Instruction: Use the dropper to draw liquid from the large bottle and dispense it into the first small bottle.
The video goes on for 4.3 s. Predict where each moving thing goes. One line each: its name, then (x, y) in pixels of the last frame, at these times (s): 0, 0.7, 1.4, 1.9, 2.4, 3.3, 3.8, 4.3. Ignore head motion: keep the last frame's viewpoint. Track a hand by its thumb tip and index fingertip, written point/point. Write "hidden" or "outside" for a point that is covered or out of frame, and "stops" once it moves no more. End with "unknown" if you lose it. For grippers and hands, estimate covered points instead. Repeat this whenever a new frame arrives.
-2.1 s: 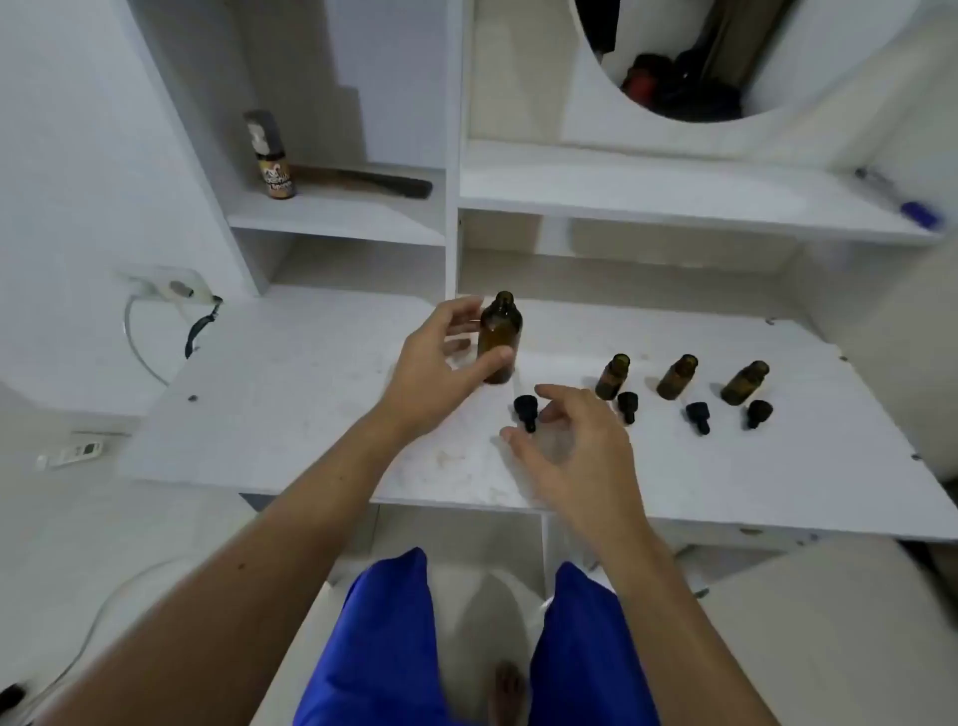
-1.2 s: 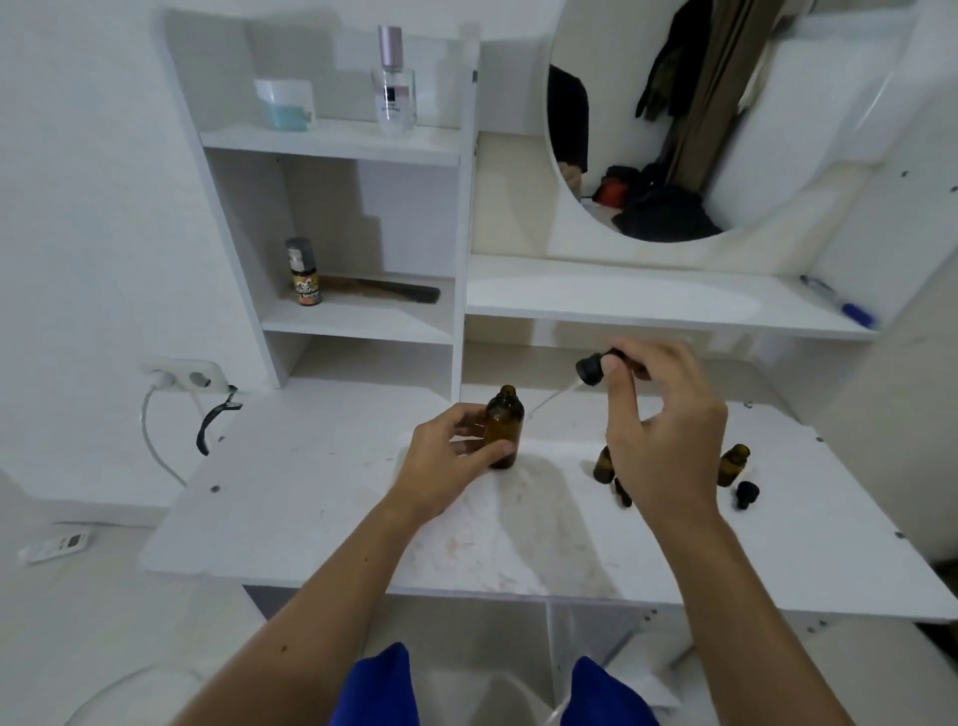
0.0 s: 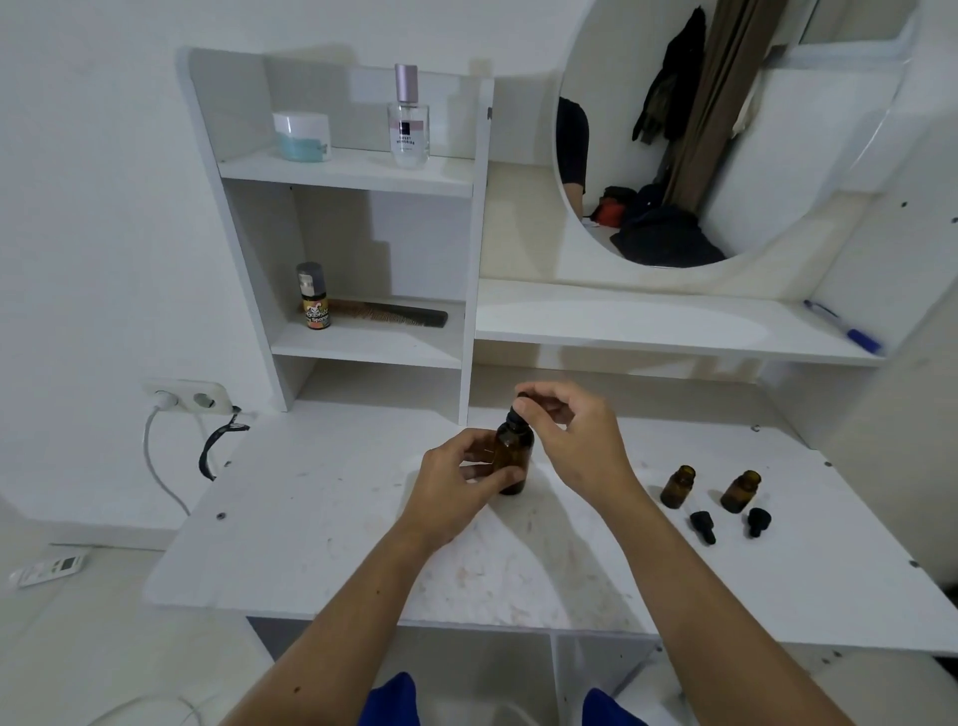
large black-capped glass dropper: (516, 419) (517, 417) (523, 390) (552, 356) (655, 366) (676, 418) (652, 431) (651, 431)
left hand: (518, 471)/(501, 439) (518, 470)/(502, 440) (519, 472)/(504, 440) (518, 476)/(503, 439) (537, 493)/(489, 442) (630, 497)/(621, 472) stops
right hand: (521, 402)/(516, 393) (524, 399)/(519, 402) (531, 372)/(522, 367) (571, 339)/(565, 328) (682, 353)/(674, 341) (692, 404)/(687, 395) (664, 416)/(659, 420) (661, 416)/(658, 417)

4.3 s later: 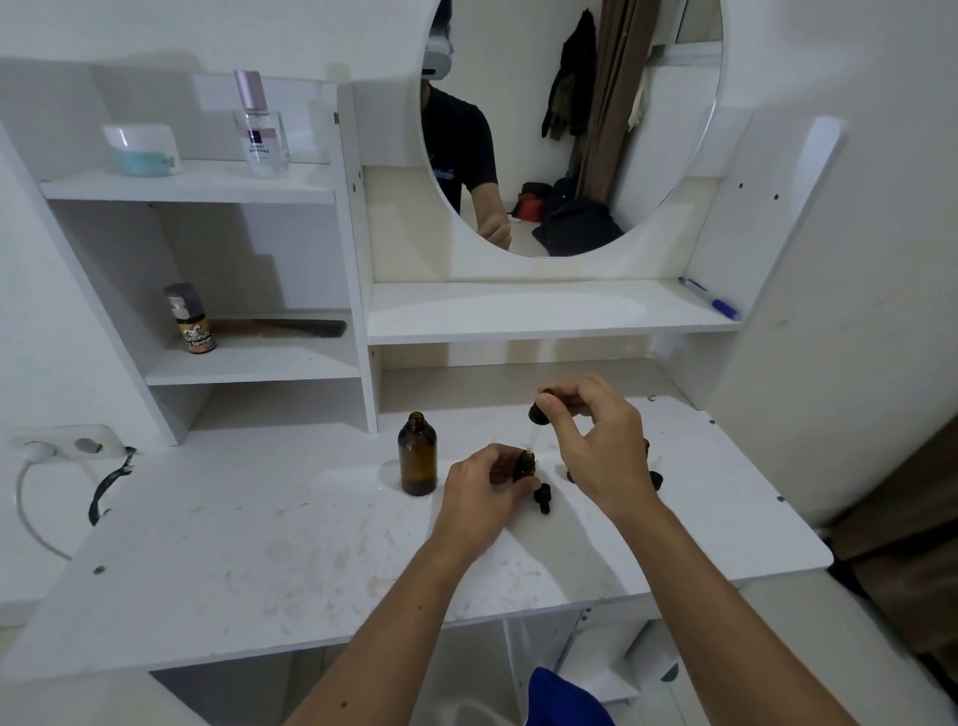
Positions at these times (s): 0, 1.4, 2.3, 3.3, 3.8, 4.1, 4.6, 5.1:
large black-capped glass dropper: (539, 415) (424, 382) (418, 382) (551, 384) (567, 404) (556, 415) (551, 418) (555, 389)
left hand: (535, 477)/(524, 456) (424, 473)/(407, 438) (424, 470)/(406, 438) (505, 505)/(477, 461) (531, 483)/(524, 457) (530, 482)/(524, 457) (528, 482)/(521, 460) (535, 496)/(507, 450)
right hand: (547, 399)/(544, 400) (428, 363)/(428, 365) (422, 363)/(423, 360) (565, 365)/(565, 359) (580, 389)/(579, 383) (564, 398)/(564, 397) (563, 400)/(561, 407) (564, 371)/(567, 368)

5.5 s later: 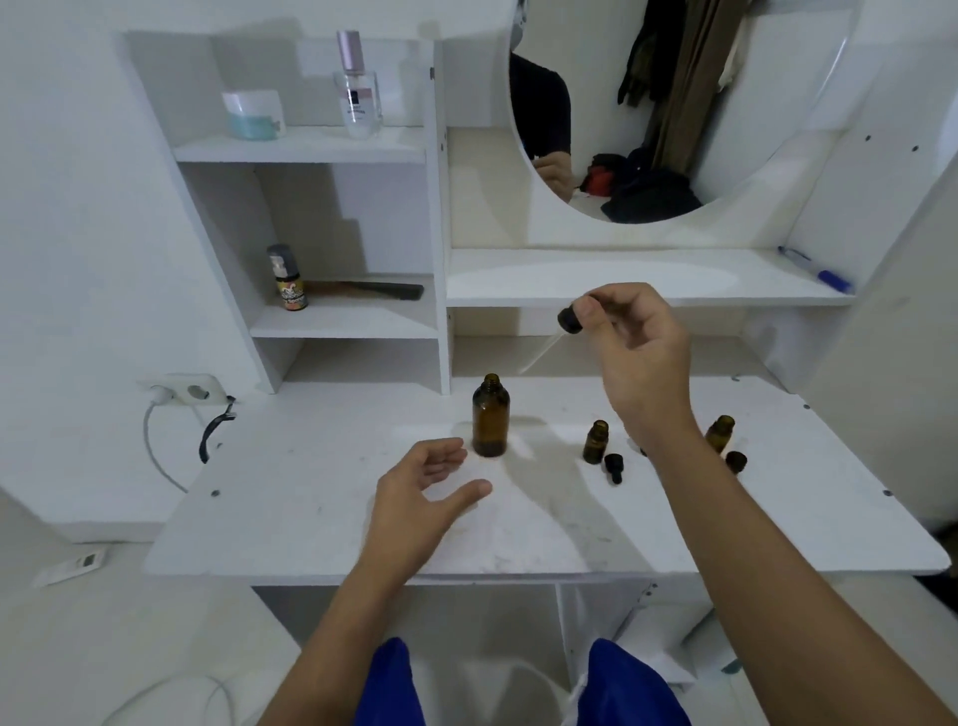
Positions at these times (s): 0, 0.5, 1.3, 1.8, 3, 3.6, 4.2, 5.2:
large black-capped glass dropper: (569, 322) (514, 332) (498, 359) (495, 360) (661, 338) (634, 381) (624, 392) (573, 310)
left hand: (490, 485)/(460, 442) (500, 445)/(479, 409) (500, 442)/(479, 410) (501, 441)/(480, 409) (573, 447)/(547, 414) (607, 450)/(597, 428) (607, 449)/(596, 427) (492, 470)/(463, 440)
right hand: (584, 307)/(588, 302) (519, 313)/(524, 313) (498, 340)/(500, 344) (494, 344)/(499, 340) (681, 321)/(682, 315) (645, 364)/(648, 363) (629, 373)/(629, 379) (591, 292)/(592, 287)

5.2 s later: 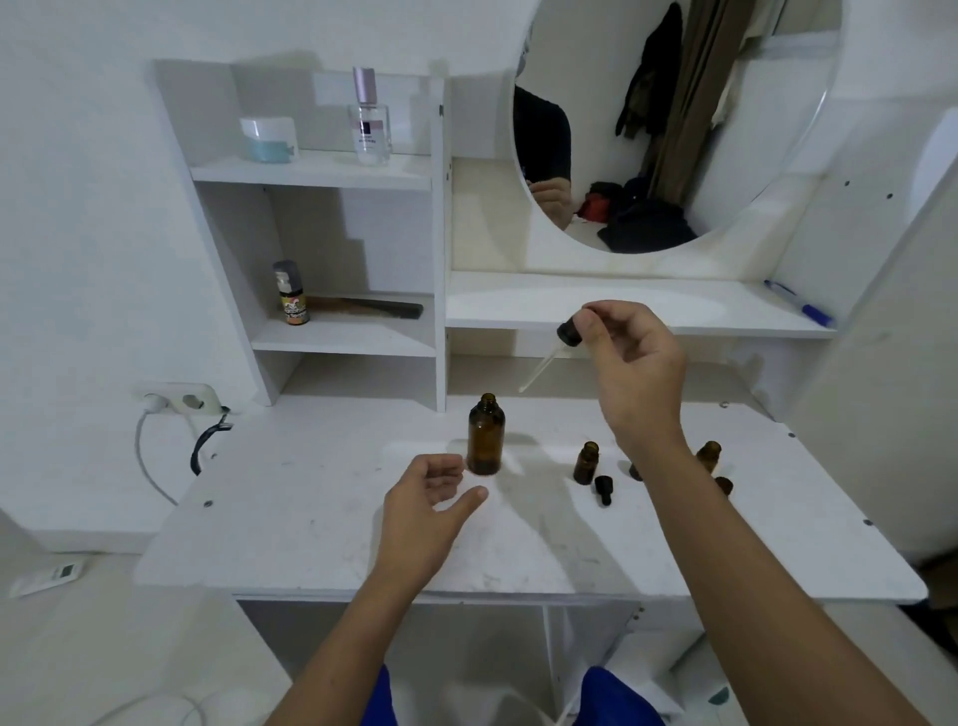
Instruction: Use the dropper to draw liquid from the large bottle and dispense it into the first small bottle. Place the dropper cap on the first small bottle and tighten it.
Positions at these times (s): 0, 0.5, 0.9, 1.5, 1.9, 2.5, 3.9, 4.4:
large black-capped glass dropper: (567, 335) (499, 362) (489, 399) stops
small black dropper cap: (603, 488) (603, 488) (603, 488) (603, 488) (603, 488) (619, 483) (592, 443) (589, 446)
left hand: (484, 488)/(457, 457) (497, 461)/(472, 427) (496, 459)/(473, 426) (498, 480)/(457, 448) (583, 477)/(559, 440) (594, 473)/(588, 448) (592, 470)/(589, 449) (587, 470)/(585, 450)
right hand: (585, 319)/(587, 314) (501, 346)/(506, 341) (494, 387)/(493, 380) (604, 433)/(612, 418) (594, 495)/(618, 473) (617, 486)/(622, 474) (594, 453)/(588, 434) (582, 458)/(595, 444)

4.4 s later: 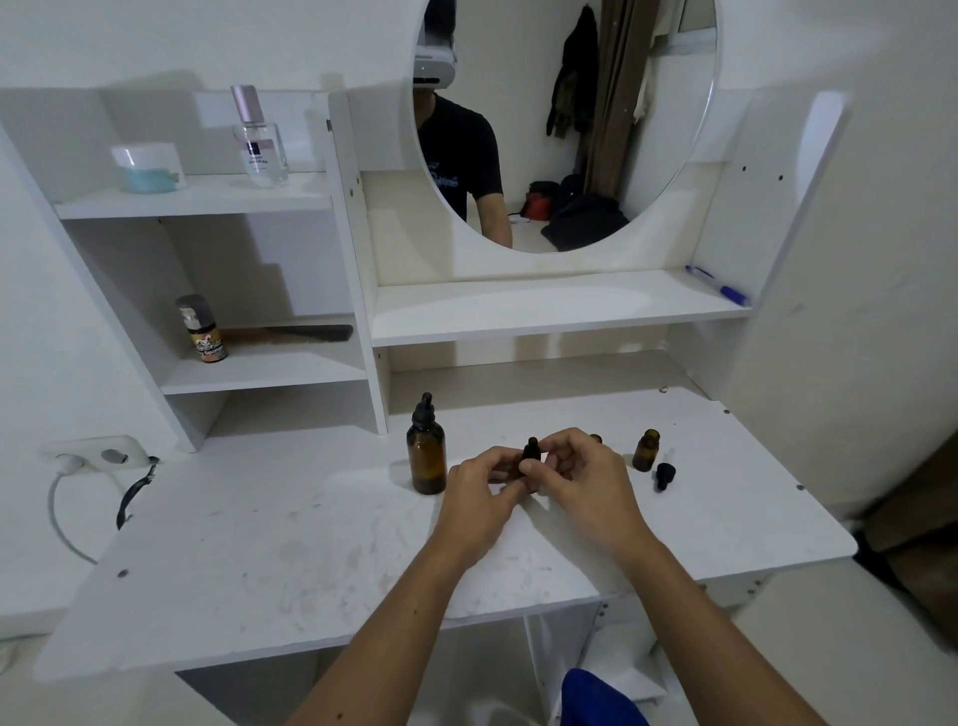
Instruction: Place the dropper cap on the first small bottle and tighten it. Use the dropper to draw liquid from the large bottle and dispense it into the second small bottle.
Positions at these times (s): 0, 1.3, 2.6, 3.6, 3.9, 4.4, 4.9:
left hand: (532, 475)/(530, 455) (534, 480)/(529, 457) (535, 487)/(529, 463) (525, 494)/(505, 447) (431, 506)/(408, 481) (436, 477)/(414, 444) (437, 479)/(416, 445)
right hand: (526, 464)/(537, 448) (541, 458)/(533, 440) (543, 458)/(530, 446) (552, 455)/(555, 427) (484, 413)/(482, 389) (423, 400)/(422, 394) (427, 397)/(422, 405)

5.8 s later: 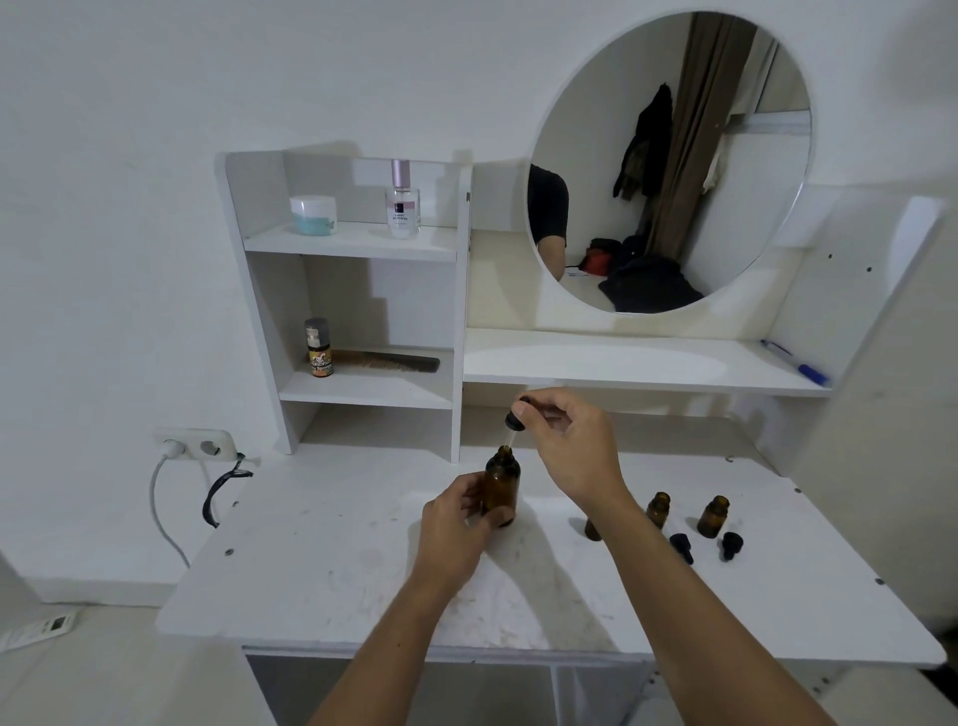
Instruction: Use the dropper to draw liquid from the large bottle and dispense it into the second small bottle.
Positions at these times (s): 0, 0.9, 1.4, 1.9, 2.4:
large black-capped glass dropper: (515, 421) (580, 394) (720, 444) (725, 458) (713, 454)
left hand: (505, 512)/(486, 476) (513, 515)/(476, 473) (659, 580)/(624, 530) (669, 529)/(651, 495) (659, 523)/(653, 498)
right hand: (521, 406)/(519, 402) (598, 382)/(598, 371) (742, 433)/(739, 427) (749, 450)/(747, 443) (730, 446)/(728, 439)

